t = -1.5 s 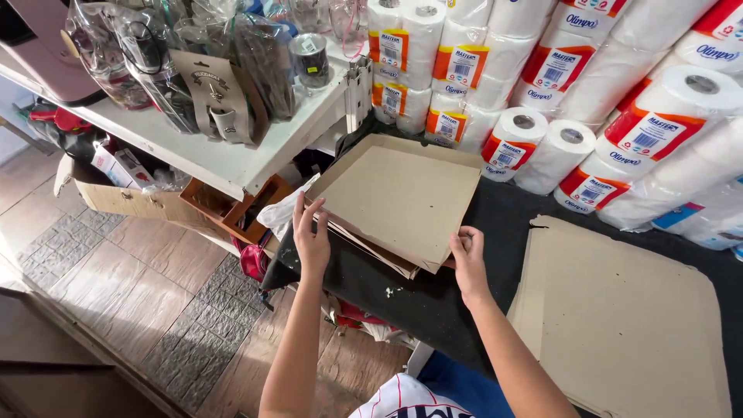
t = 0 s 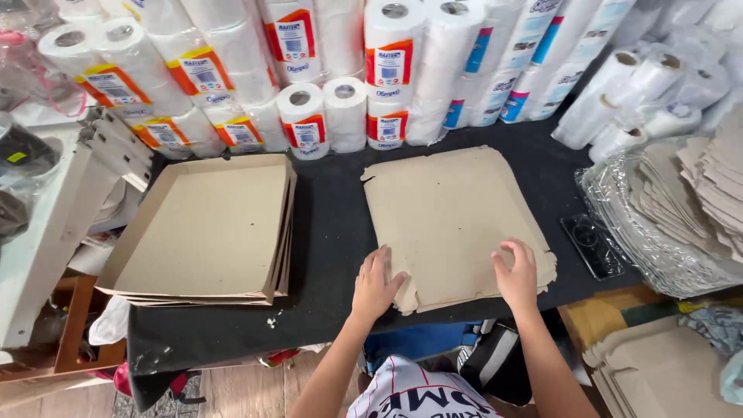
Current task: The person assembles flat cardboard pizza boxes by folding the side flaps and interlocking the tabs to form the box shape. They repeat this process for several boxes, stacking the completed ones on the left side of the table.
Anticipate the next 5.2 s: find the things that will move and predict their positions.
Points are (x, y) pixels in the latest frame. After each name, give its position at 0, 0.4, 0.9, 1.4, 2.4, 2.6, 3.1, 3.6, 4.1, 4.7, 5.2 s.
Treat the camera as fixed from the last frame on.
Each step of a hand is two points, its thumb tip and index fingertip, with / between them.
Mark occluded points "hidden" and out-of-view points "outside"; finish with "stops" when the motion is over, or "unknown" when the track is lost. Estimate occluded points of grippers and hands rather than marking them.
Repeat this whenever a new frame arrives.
brown cardboard pizza box tray: (453, 226) (453, 226) (463, 221) (494, 208) (450, 195) (444, 217) (436, 230) (417, 226) (405, 227) stops
left hand: (404, 273)/(386, 248) (414, 264)/(397, 247) (377, 257)/(385, 233) (381, 225)/(385, 216) (393, 215)/(363, 185) (391, 243)/(361, 212) (414, 265)/(404, 249) (479, 292)/(477, 283) (472, 279)/(472, 272) (471, 274)/(470, 270) (469, 268)/(468, 268)
right hand: (494, 253)/(501, 244) (525, 246)/(537, 236) (558, 239)/(556, 229) (610, 242)/(612, 207) (530, 221)/(527, 213) (528, 232)/(526, 226) (515, 252)/(520, 234) (508, 264)/(500, 250) (492, 269)/(489, 267) (494, 266)/(493, 265) (496, 264)/(496, 263)

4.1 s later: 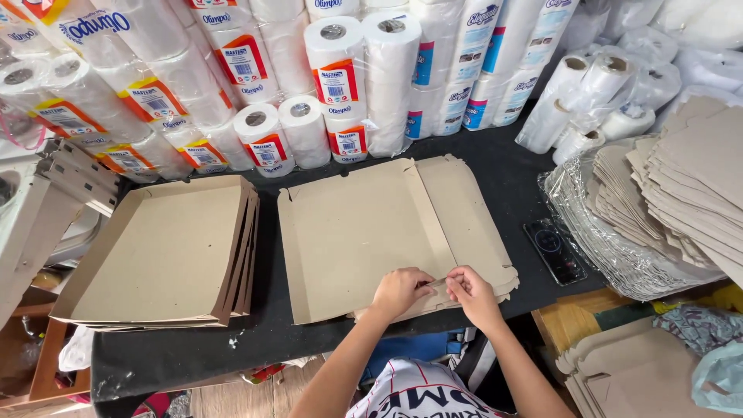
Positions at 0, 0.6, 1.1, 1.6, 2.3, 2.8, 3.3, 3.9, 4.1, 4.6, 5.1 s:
brown cardboard pizza box tray: (365, 240) (365, 240) (362, 241) (360, 240) (358, 240) (357, 240) (360, 239) (370, 236) (380, 233) (383, 230) (381, 226)
left hand: (431, 291)/(432, 283) (429, 286)/(430, 281) (427, 280)/(427, 280) (429, 285)/(430, 278) (428, 285)/(428, 279) (430, 284)/(430, 279) (416, 292)/(419, 279) (427, 308)/(428, 276) (417, 329)/(417, 281) (396, 308)/(399, 304) (410, 293)/(409, 293)
right hand: (449, 280)/(447, 278) (450, 277)/(450, 275) (453, 274)/(455, 273) (440, 279)/(441, 277) (442, 270)/(447, 264) (436, 275)/(444, 266) (450, 268)/(450, 260) (439, 276)/(437, 263) (458, 264)/(459, 246) (456, 264)/(451, 232) (437, 312)/(443, 297)

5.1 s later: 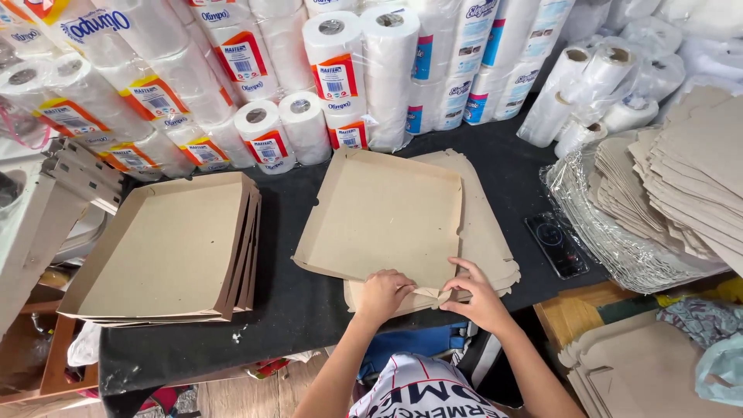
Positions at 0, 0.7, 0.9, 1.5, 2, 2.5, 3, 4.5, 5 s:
left hand: (412, 287)/(412, 287) (428, 290)/(428, 292) (429, 291)/(431, 291) (428, 292)/(433, 290) (428, 294)/(429, 295) (375, 308)/(377, 295) (411, 303)/(408, 310) (415, 288)/(413, 292) (423, 291)/(421, 293)
right hand: (439, 306)/(445, 291) (434, 292)/(436, 292) (436, 290)/(438, 281) (441, 286)/(444, 271) (441, 285)/(443, 292) (467, 263)/(469, 257) (406, 302)/(409, 305) (436, 300)/(439, 303) (425, 292)/(431, 291)

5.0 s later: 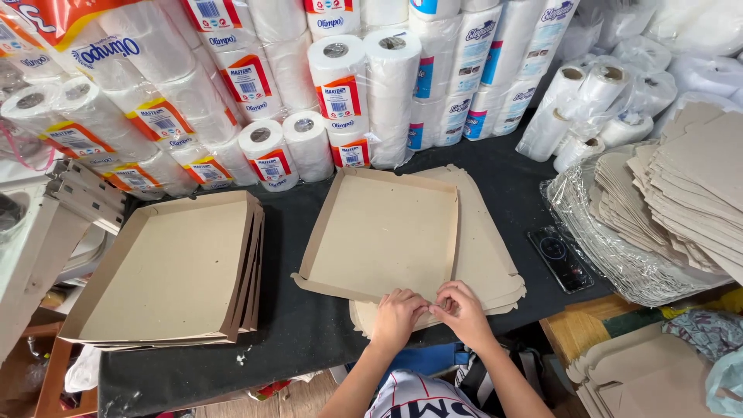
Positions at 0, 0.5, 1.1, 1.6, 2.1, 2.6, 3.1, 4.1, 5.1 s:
brown cardboard pizza box tray: (383, 237) (383, 235) (378, 240) (376, 240) (388, 239) (399, 236) (410, 238) (409, 237) (390, 239)
left hand: (428, 307)/(427, 309) (416, 307)/(421, 308) (418, 307)/(423, 307) (418, 307)/(427, 304) (387, 306)/(393, 301) (376, 303)/(377, 303) (424, 320)/(420, 318) (411, 318)/(418, 320) (412, 306)/(419, 305)
right hand: (431, 307)/(437, 306) (427, 308)/(426, 309) (431, 307)/(423, 302) (432, 303)/(426, 300) (457, 292)/(450, 295) (472, 280)/(465, 276) (419, 322)/(417, 315) (423, 326)/(425, 329) (440, 305)/(446, 309)

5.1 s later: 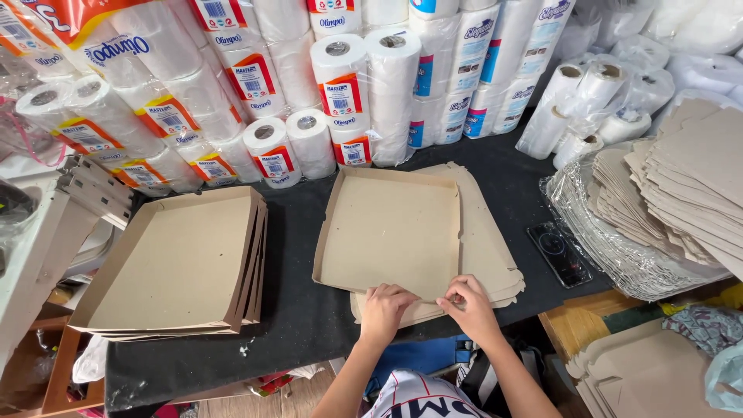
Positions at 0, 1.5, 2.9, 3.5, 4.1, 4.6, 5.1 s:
brown cardboard pizza box tray: (390, 235) (383, 244) (389, 247) (326, 250) (254, 265) (216, 257) (190, 251)
left hand: (412, 300)/(418, 299) (422, 300)/(443, 295) (349, 309)/(327, 291) (269, 360)/(255, 331) (176, 383)/(175, 384) (177, 358)/(143, 346) (209, 351)/(182, 329)
right hand: (438, 299)/(445, 303) (449, 291)/(450, 282) (463, 274)/(463, 257) (415, 279)/(413, 260) (350, 277)/(345, 249) (289, 289)/(290, 261) (246, 330)/(243, 289)

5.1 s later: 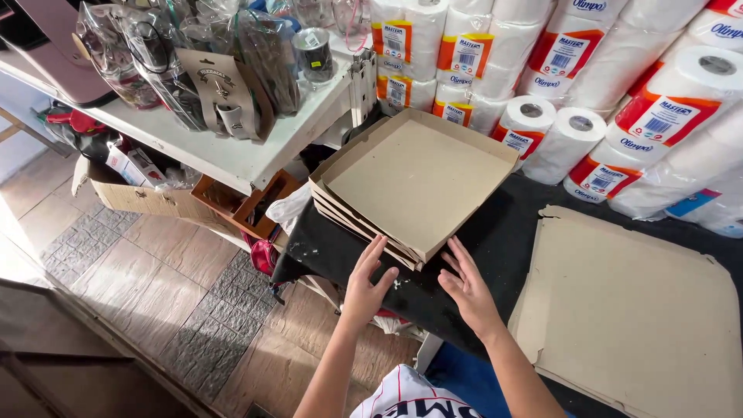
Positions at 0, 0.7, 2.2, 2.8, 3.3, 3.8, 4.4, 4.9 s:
flat cardboard pizza box blank: (633, 316) (633, 316) (633, 316) (593, 291) (594, 288) (611, 221) (556, 250) (556, 286)
left hand: (398, 269)/(386, 237) (457, 308)/(460, 289) (549, 372)/(552, 339) (594, 365)/(595, 360) (614, 359)/(642, 343) (586, 339)/(620, 313) (608, 355)/(599, 335) (605, 380)/(617, 401)
right hand: (440, 276)/(449, 239) (495, 301)/(496, 277) outside/(739, 413) outside outside outside/(722, 409) outside/(655, 408) outside

